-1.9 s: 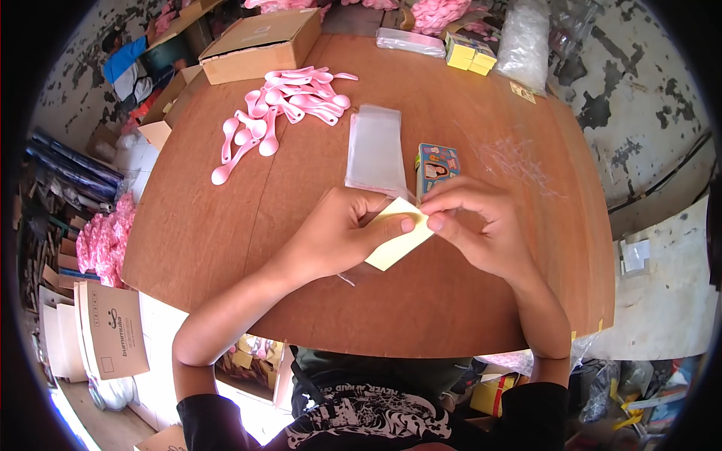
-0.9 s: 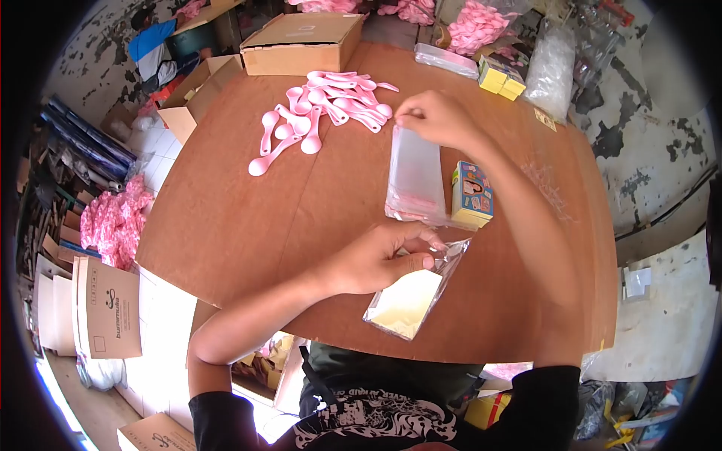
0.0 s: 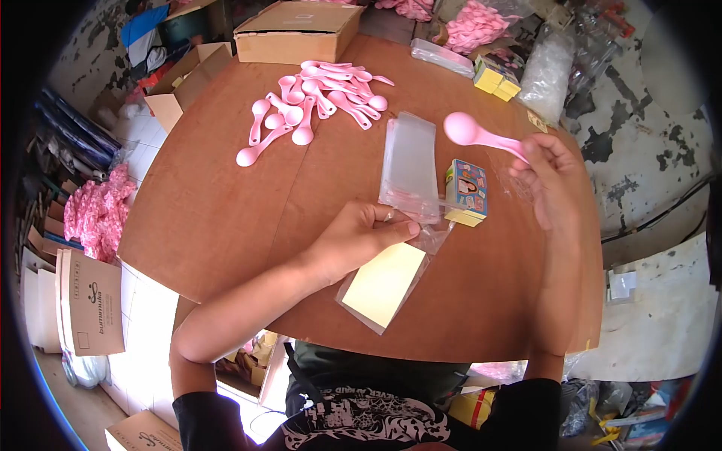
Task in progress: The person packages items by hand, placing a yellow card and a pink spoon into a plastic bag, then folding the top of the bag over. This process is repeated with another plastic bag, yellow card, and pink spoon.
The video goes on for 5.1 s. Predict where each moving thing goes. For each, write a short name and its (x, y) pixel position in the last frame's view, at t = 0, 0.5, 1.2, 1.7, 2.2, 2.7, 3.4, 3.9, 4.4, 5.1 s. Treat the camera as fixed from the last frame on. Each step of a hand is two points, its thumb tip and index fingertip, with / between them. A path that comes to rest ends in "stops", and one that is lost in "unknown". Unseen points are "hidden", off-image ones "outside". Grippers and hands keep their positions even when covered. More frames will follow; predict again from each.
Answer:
clear plastic bag: (391, 274) (396, 271) (407, 265) (420, 259) (497, 169) (404, 283) (409, 297) (426, 247) (418, 253) (419, 264)
yellow card: (384, 283) (384, 283) (392, 281) (401, 279) (483, 169) (388, 301) (398, 307) (417, 277) stops
pink plastic spoon: (487, 138) (480, 192) (449, 219) (437, 237) (492, 165) (426, 274) (433, 283) (440, 242) stops
left hand: (418, 226)/(419, 231) (416, 236)/(417, 239) (428, 244)/(424, 243) (420, 230)/(425, 236) (401, 206)/(394, 165) (419, 241)/(430, 226) (419, 264)/(442, 236) (417, 223)/(428, 200) (415, 219)/(424, 204) (409, 229)/(416, 220)
right hand: (525, 139)/(522, 134) (513, 171)/(507, 156) (469, 193)/(468, 180) (452, 200)/(452, 176) (531, 168)/(538, 149) (438, 218)/(442, 205) (452, 232)/(455, 227) (534, 186)/(530, 182) (443, 237)/(436, 229) (453, 241)/(446, 235)

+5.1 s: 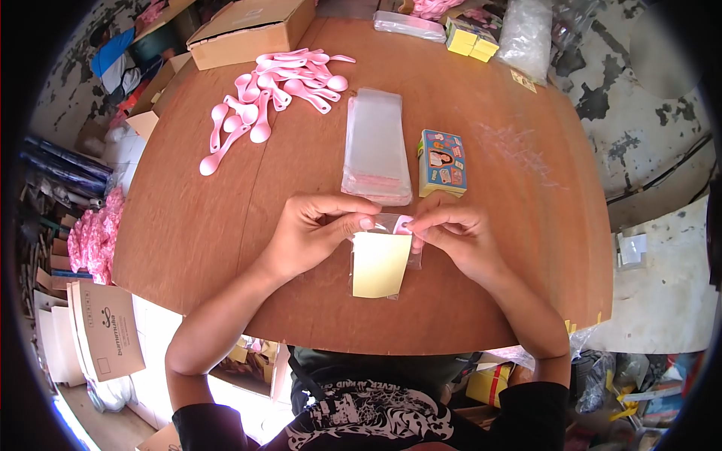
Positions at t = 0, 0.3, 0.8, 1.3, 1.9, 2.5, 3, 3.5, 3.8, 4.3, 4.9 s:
clear plastic bag: (382, 256) (381, 257) (376, 257) (312, 351) hidden hidden hidden hidden hidden hidden hidden
yellow card: (380, 265) (377, 265) (375, 266) (307, 352) hidden hidden hidden hidden hidden hidden hidden
pink plastic spoon: (403, 225) (401, 225) (399, 225) (333, 347) hidden hidden hidden hidden hidden hidden hidden
clear plastic bag: hidden hidden (376, 144) (376, 144) (376, 144) (374, 142) (382, 239) (354, 245) (347, 236) (349, 260) (357, 274)
yellow card: (444, 159) (444, 159) (444, 159) (444, 159) (444, 159) (444, 159) (444, 159) (442, 161) (462, 135) (408, 184) (399, 207)
left hand: (366, 219)/(375, 207) (351, 222)/(371, 215) (369, 232)/(370, 218) (294, 354)/(302, 336) unknown
right hand: (420, 226)/(409, 220) (420, 223)/(406, 225) (407, 248)/(400, 227) (428, 245)/(433, 204) (394, 173)/(388, 166) (388, 155)/(389, 155) (435, 208)/(438, 201) (461, 181)/(460, 175) (513, 124)/(506, 121) (451, 156)/(452, 150) (436, 169)/(430, 163)

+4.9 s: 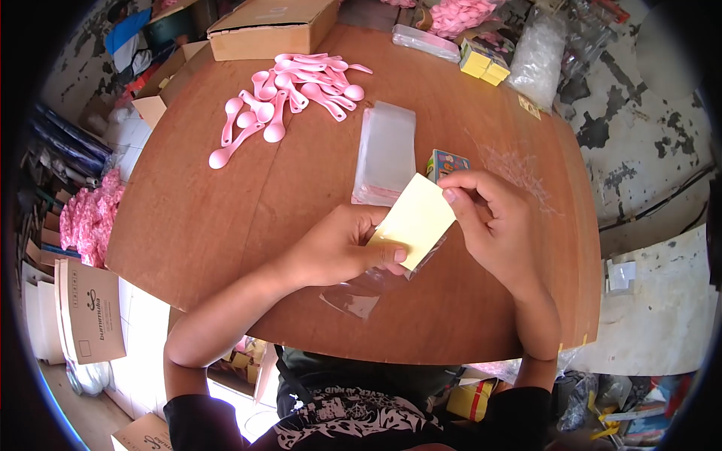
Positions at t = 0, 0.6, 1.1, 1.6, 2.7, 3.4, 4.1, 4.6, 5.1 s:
clear plastic bag: (367, 282) (362, 270) (375, 277) (387, 208) (380, 229) (376, 274) (401, 268) (409, 258) (450, 229)
yellow card: (413, 221) (382, 253) (379, 282) (382, 236) (375, 248) (371, 276) (379, 287) (392, 279) (446, 239)
pink plastic spoon: hidden hidden hidden hidden (486, 131) (470, 209) (442, 238) (427, 231) (442, 228)
left hand: (408, 251)/(418, 239) (394, 229)/(406, 198) (403, 252)/(417, 210) (388, 219)/(385, 197) (393, 213)/(393, 204) (403, 243)/(402, 245) (418, 263)/(424, 250) (406, 241)/(414, 238) (387, 223)/(388, 178)
right hand: (452, 189)/(447, 183) (412, 231)/(400, 221) (411, 248)/(397, 244) (382, 77)/(383, 70) (535, 151)/(524, 141) (519, 202)/(526, 191) (479, 213)/(483, 199) (458, 215)/(450, 204) (488, 214)/(493, 171)

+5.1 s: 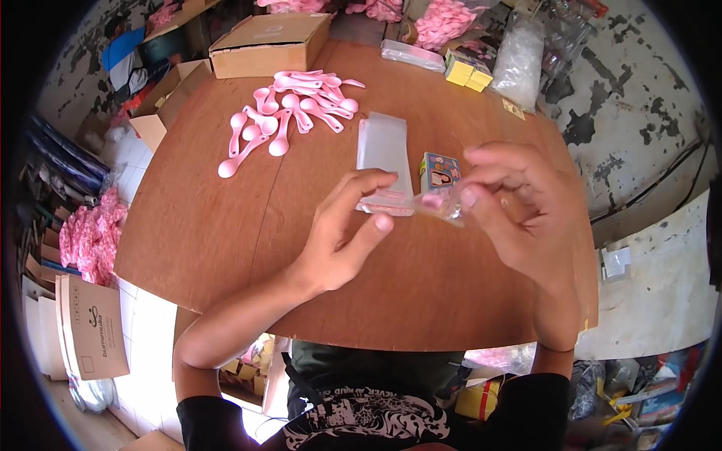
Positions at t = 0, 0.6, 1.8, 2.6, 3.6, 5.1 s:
clear plastic bag: (440, 203) (391, 285) (403, 239) (402, 245) (404, 246) hidden
yellow card: (438, 212) (381, 299) (395, 264) (400, 256) (404, 252) hidden
pink plastic spoon: (433, 201) (396, 262) (396, 227) (403, 220) (406, 214) hidden
left hand: (388, 207)/(386, 172) (400, 236)/(410, 222) (391, 208)/(399, 190) (395, 212)/(406, 207) (400, 232)/(404, 217) (367, 228)/(381, 194)
right hand: (468, 187)/(468, 152) (418, 224)/(424, 217) (480, 176)/(476, 165) (432, 220)/(425, 214) (425, 237)/(425, 221) (403, 206)/(405, 176)

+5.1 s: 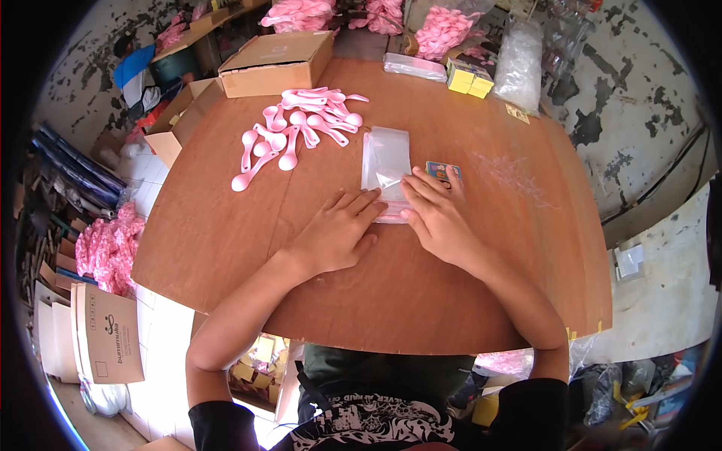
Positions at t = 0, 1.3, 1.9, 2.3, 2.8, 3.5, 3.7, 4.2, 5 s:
clear plastic bag: (389, 171) (361, 221) (371, 245) (383, 250) (398, 269) (371, 254) (369, 247) (363, 238) (372, 254)
yellow card: (444, 175) (440, 184) (416, 207) (402, 239) (392, 278) (359, 280) (357, 271) (352, 265) (357, 276)
pink plastic spoon: hidden hidden hidden hidden hidden hidden (332, 118) (353, 111) (389, 207)
left hand: (370, 235)/(382, 202) (365, 202)/(367, 186) (389, 232)/(395, 211) (412, 233)/(416, 210) (437, 243)/(441, 213) (392, 256)/(396, 223) (389, 250)/(396, 212) (386, 234)/(387, 197) (389, 246)/(389, 202)
right hand: (404, 213)/(405, 184) (453, 193)/(457, 192) (450, 193)/(449, 185) (428, 225)/(425, 216) (419, 262)/(412, 256) (347, 117)/(346, 115) (349, 123)/(349, 120) (365, 104)/(362, 99) (403, 176)/(408, 170)

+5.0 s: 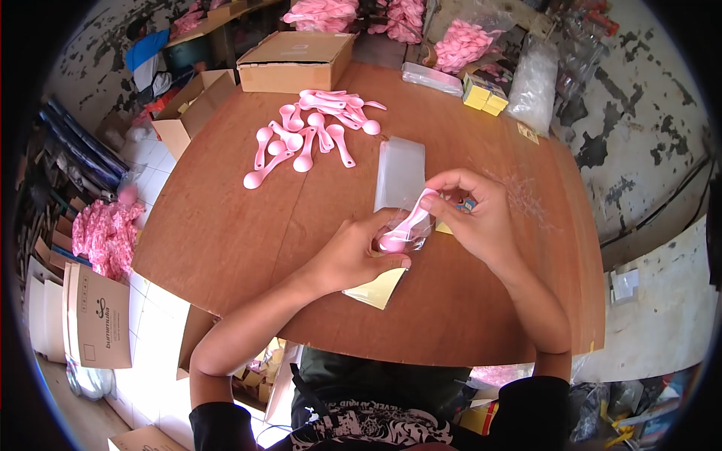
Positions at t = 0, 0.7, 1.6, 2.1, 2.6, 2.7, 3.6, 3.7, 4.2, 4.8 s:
clear plastic bag: (389, 265) (393, 256) (400, 279) (385, 301) (404, 291) (407, 281) (395, 303) (407, 291) (403, 258) (409, 256)
yellow card: (376, 286) (382, 289) (387, 307) (373, 320) (380, 318) (386, 309) (383, 322) (389, 316) (393, 287) (400, 286)
pink plastic spoon: (411, 221) (403, 233) (406, 270) (403, 286) (407, 290) (410, 281) (412, 287) (416, 287) (410, 252) (415, 251)
left hand: (405, 258)/(407, 215) (411, 261)/(400, 181) (407, 249)/(415, 223) (406, 262)/(416, 234) (398, 271)/(423, 241) (398, 265)/(419, 232) (408, 269)/(426, 239) (407, 271)/(422, 242) (395, 233)/(396, 202) (400, 233)/(406, 222)
right hand: (427, 192)/(432, 186) (421, 202)/(415, 194) (427, 216)/(428, 203) (423, 244)/(430, 242) (472, 219)/(477, 220) (516, 201)/(520, 198) (441, 240)/(439, 238) (458, 236)/(459, 234) (528, 193)/(529, 176) (434, 245)/(430, 241)

